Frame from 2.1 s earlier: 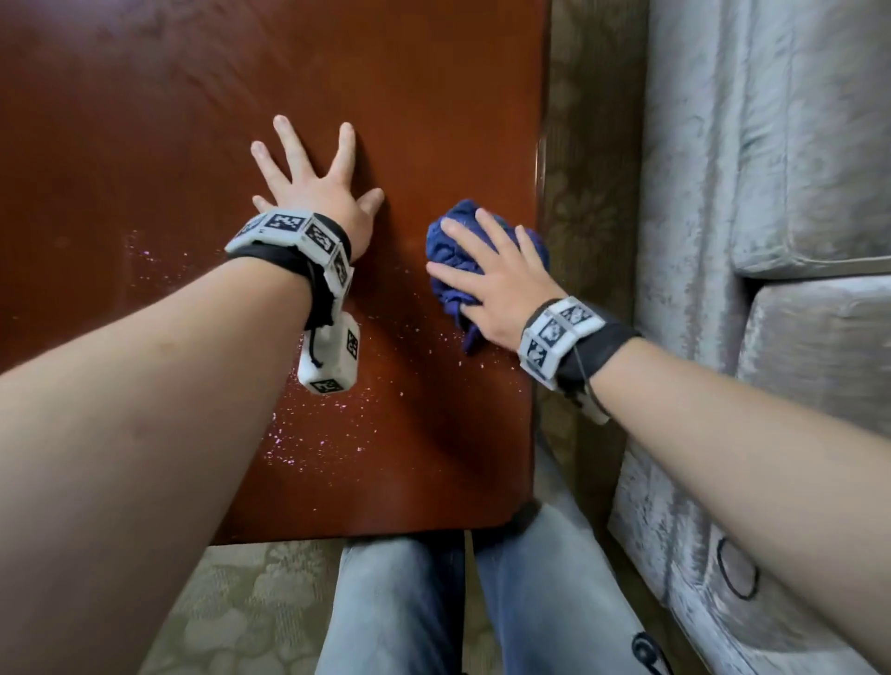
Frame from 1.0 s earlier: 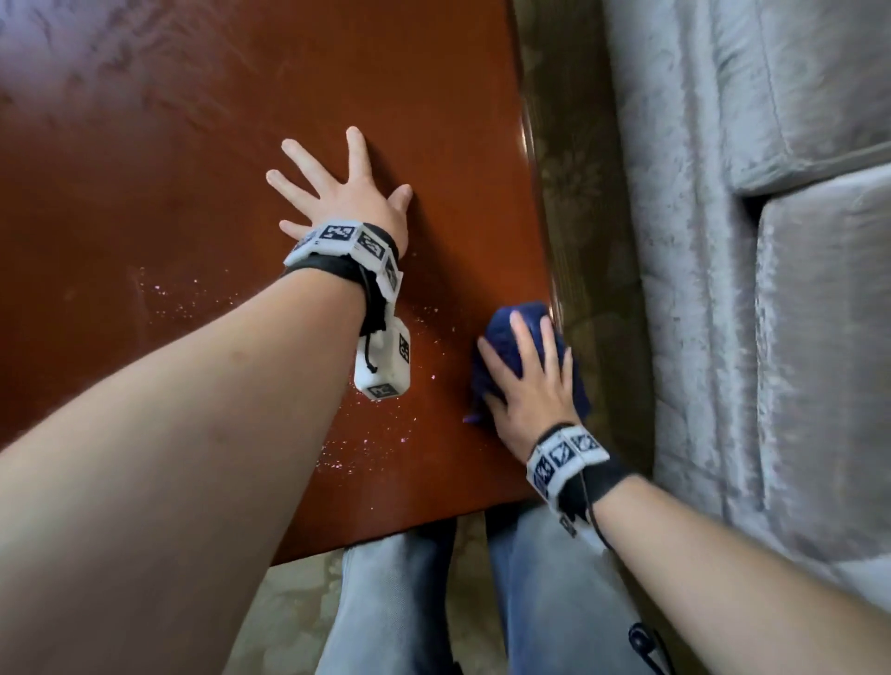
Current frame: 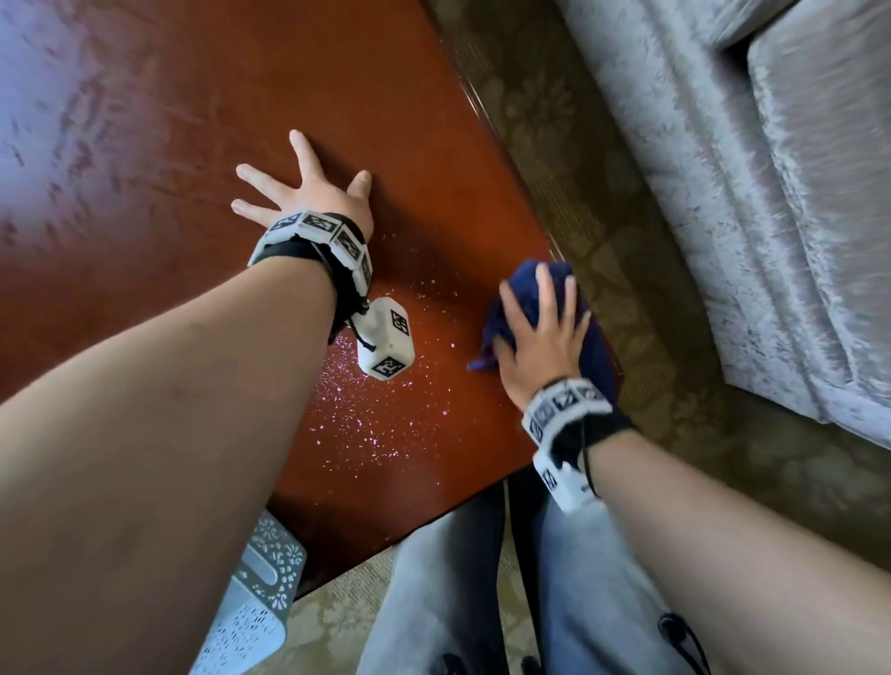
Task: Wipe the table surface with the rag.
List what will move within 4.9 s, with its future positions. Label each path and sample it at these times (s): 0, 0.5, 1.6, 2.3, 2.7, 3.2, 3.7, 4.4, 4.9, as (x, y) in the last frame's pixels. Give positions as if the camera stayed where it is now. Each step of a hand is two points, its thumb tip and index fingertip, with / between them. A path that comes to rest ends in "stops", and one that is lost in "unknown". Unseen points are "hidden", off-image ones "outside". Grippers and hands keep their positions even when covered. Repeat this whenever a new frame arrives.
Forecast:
dark blue rag: (546, 320) (500, 274) (388, 264) (313, 242) (251, 321) (196, 307) (231, 275) (351, 324) (417, 312)
left hand: (366, 169)/(294, 135) (326, 176)/(272, 123) (214, 220)/(154, 176) (173, 265)/(103, 232) (128, 305)/(61, 279) (108, 336)/(45, 310) (114, 322)/(44, 302) (214, 266)/(148, 236) (312, 251)/(262, 205)
right hand: (492, 340)/(500, 283) (456, 300)/(451, 243) (360, 302)/(329, 253) (288, 285)/(258, 238) (230, 378)/(189, 342) (182, 367)/(139, 329) (214, 327)/(176, 288) (320, 375)/(285, 339) (367, 352)/(352, 306)

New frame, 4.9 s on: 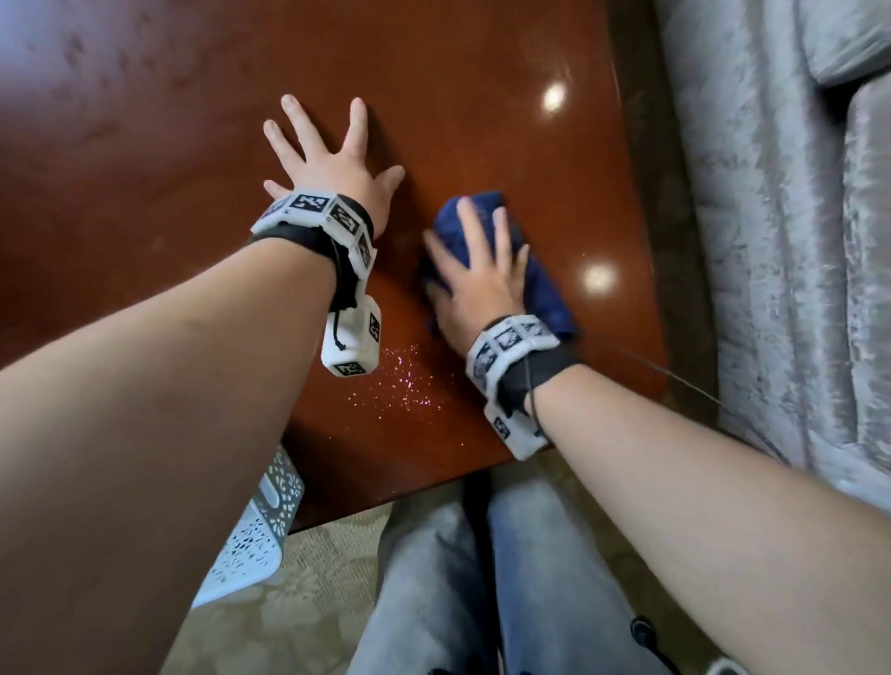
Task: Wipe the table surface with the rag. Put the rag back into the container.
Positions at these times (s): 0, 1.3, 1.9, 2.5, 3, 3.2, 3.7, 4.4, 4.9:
dark blue rag: (490, 259) (524, 292) (505, 304) (468, 328) (477, 406) (537, 326) (595, 375) (580, 388) (460, 458)
left hand: (398, 166)/(359, 102) (431, 238)/(397, 171) (400, 243)/(392, 172) (351, 243)/(352, 173) (388, 273)/(367, 199) (390, 270)/(365, 197) (485, 307)/(480, 238) (478, 318)/(481, 253) (420, 366)/(427, 304)
right hand: (427, 288)/(422, 237) (465, 305)/(473, 255) (456, 302)/(478, 258) (418, 334)/(427, 284) (443, 422)/(429, 376) (497, 333)/(500, 284) (571, 374)/(591, 332) (550, 386)/(574, 347) (440, 480)/(440, 437)

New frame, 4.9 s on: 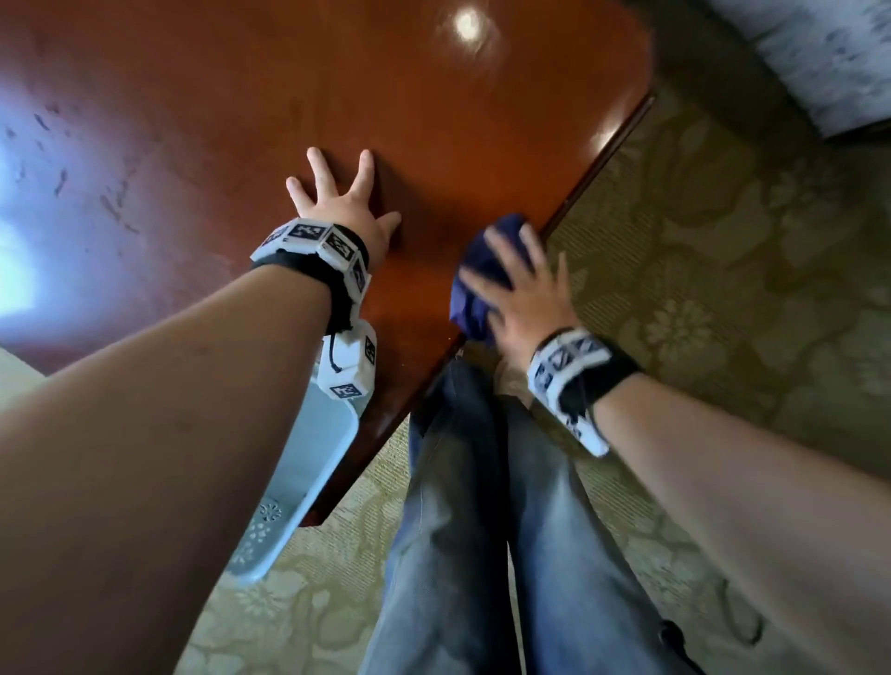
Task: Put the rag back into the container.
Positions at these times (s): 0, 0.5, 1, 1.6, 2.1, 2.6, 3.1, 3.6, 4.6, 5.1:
dark blue rag: (494, 276) (441, 357) (496, 272) (254, 178) (267, 163) (313, 167) (235, 275) (274, 283) (264, 320) (217, 336)
left hand: (398, 211)/(367, 152) (396, 203)/(366, 153) (116, 117)/(76, 35) outside (78, 134)/(56, 80) (135, 170)/(115, 72) (140, 174)/(117, 76) (149, 187)/(137, 117) (161, 223)/(148, 144) (141, 232)/(144, 160)
right hand: (490, 309)/(461, 267) (443, 414)/(405, 378) (486, 295)/(497, 222) (251, 139)/(257, 67) (284, 99)/(257, 98) (281, 186)/(329, 162) (203, 299)/(228, 266) (245, 304)/(278, 274) (234, 321)/(280, 306) (190, 351)/(220, 318)

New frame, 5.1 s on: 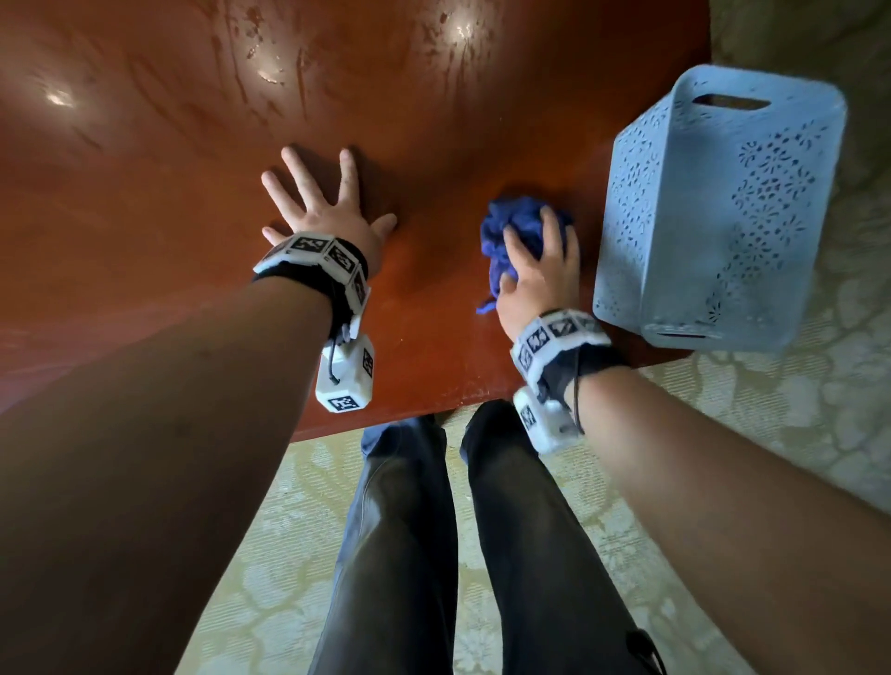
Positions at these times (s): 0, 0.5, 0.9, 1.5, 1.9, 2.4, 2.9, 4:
dark blue rag: (521, 239) (496, 343) (475, 385) (503, 363) (541, 277) (527, 259) (598, 352) (810, 199)
left hand: (394, 215)/(348, 151) (336, 314)/(300, 267) (360, 343)/(301, 313) (384, 343)/(316, 319) (412, 314)/(354, 271) (433, 298)/(373, 251) (434, 327)/(389, 283) (612, 126)/(533, 74)
right hand: (510, 274)/(506, 227) (504, 389)/(487, 353) (491, 434)/(467, 398) (500, 406)/(493, 364) (536, 306)/(538, 266) (514, 294)/(518, 250) (588, 398)/(587, 354) (838, 179)/(837, 131)

